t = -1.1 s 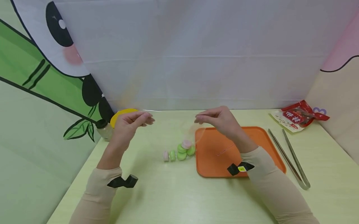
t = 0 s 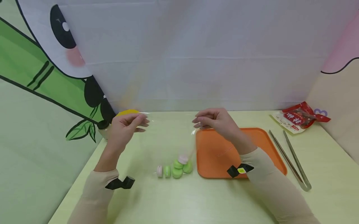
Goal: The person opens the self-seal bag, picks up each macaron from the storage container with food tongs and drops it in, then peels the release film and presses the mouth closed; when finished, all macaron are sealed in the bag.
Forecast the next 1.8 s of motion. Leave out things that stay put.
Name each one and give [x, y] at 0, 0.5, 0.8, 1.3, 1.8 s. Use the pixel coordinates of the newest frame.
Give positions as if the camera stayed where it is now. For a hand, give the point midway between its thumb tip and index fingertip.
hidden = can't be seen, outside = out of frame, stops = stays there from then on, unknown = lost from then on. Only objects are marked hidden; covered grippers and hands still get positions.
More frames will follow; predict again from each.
left hand: [141, 116] [146, 161] [145, 160] [146, 154] [143, 157]
right hand: [191, 119] [186, 156] [188, 153] [185, 153] [189, 160]

